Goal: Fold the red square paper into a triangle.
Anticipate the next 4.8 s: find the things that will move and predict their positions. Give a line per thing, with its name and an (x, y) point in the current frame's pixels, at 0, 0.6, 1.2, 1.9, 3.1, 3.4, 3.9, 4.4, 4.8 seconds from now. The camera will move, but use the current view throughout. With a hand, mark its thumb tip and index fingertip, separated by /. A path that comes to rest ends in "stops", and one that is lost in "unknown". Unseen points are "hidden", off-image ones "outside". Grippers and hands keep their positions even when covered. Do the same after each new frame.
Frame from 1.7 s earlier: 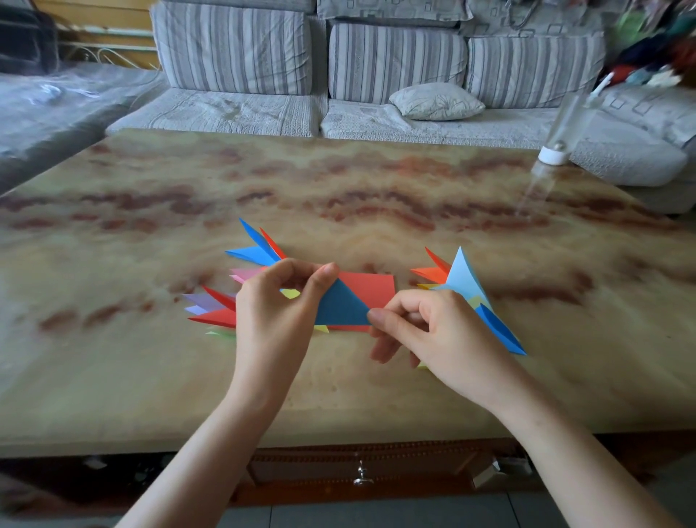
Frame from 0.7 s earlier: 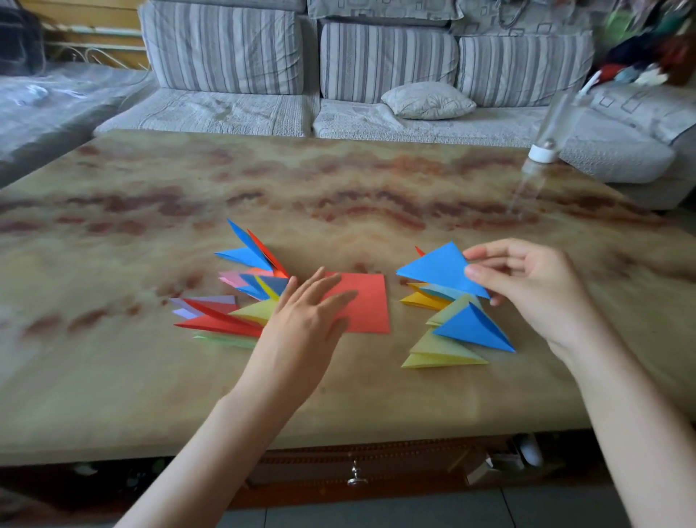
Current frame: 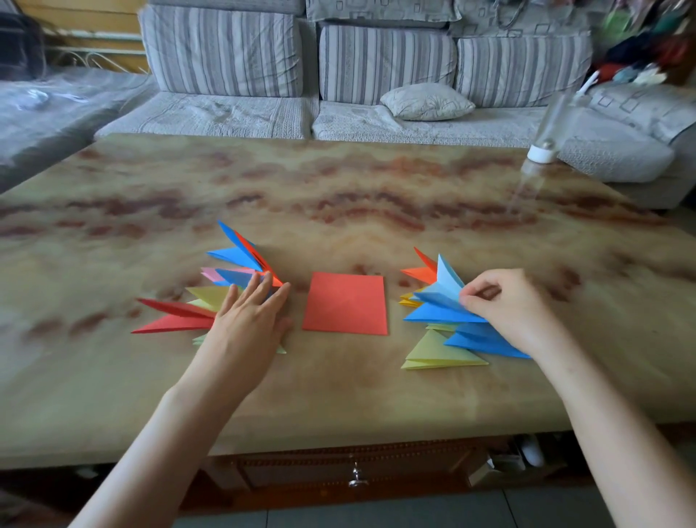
red square paper: (347, 304) (351, 309) (342, 318) (327, 303) (347, 297) (360, 302) stops
pile of multicolored paper triangles: (208, 308) (223, 305) stops
left hand: (289, 308)/(288, 279) (344, 331)/(344, 309) (327, 313)/(336, 294) (314, 285)/(291, 246) (329, 267)/(365, 285) (359, 298)/(372, 294) (350, 290)/(371, 298) stops
right hand: (461, 299)/(459, 302) (391, 286)/(383, 287) (340, 337)/(337, 312) (338, 316)/(336, 291) (371, 290)/(372, 294) (370, 285)/(375, 278) (372, 278)/(377, 280) stops

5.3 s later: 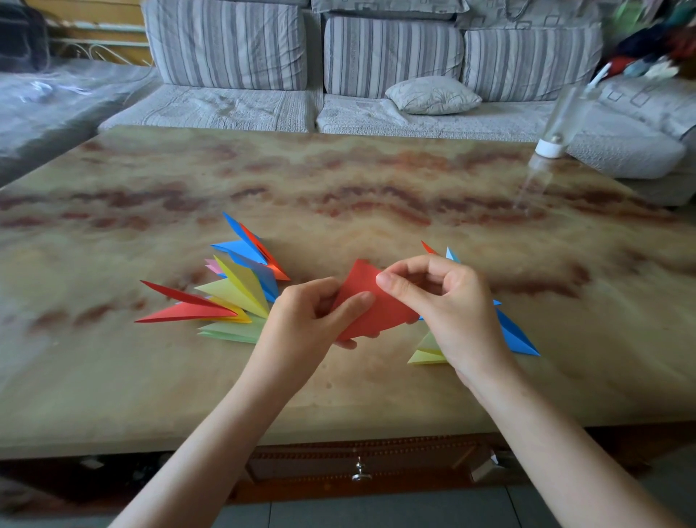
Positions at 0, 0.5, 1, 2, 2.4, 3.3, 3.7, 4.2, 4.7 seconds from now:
red square paper: (373, 302) (357, 281) (360, 275) (357, 274) (363, 271) (363, 267) (371, 261) (390, 242) (384, 262)
left hand: (369, 297)/(372, 302) (348, 276)/(355, 286) (351, 275)/(360, 290) (369, 300)/(368, 288) (373, 299)/(372, 286) (372, 295)/(366, 282) (373, 302)/(368, 297) (356, 297)/(352, 287) (326, 256)/(347, 262)
right hand: (377, 274)/(382, 277) (381, 276)/(384, 264) (355, 291)/(360, 301) (371, 287)/(380, 300) (397, 260)/(401, 270) (365, 285)/(370, 298) (372, 273)/(381, 294) (392, 254)/(397, 271) (389, 275)/(391, 282)

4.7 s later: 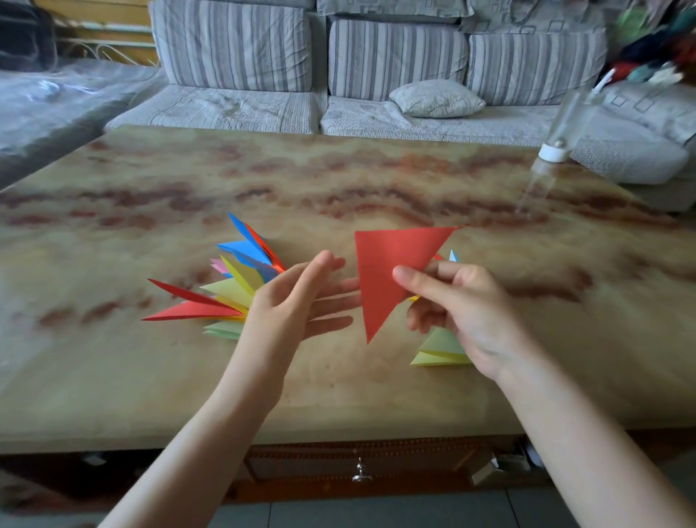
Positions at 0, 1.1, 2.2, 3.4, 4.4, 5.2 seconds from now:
red square paper: (389, 265) (377, 282) (373, 307) (371, 309) (360, 325) (287, 266)
left hand: (332, 257)/(352, 263) (348, 283)/(373, 286) (349, 275)/(351, 266) (363, 283)/(362, 280) (365, 283)/(366, 291) (272, 226)/(280, 241)
right hand: (394, 277)/(396, 284) (389, 270)/(392, 263) (372, 283)/(375, 283) (380, 278)/(369, 281) (357, 294)/(353, 305) (374, 323)/(367, 335)

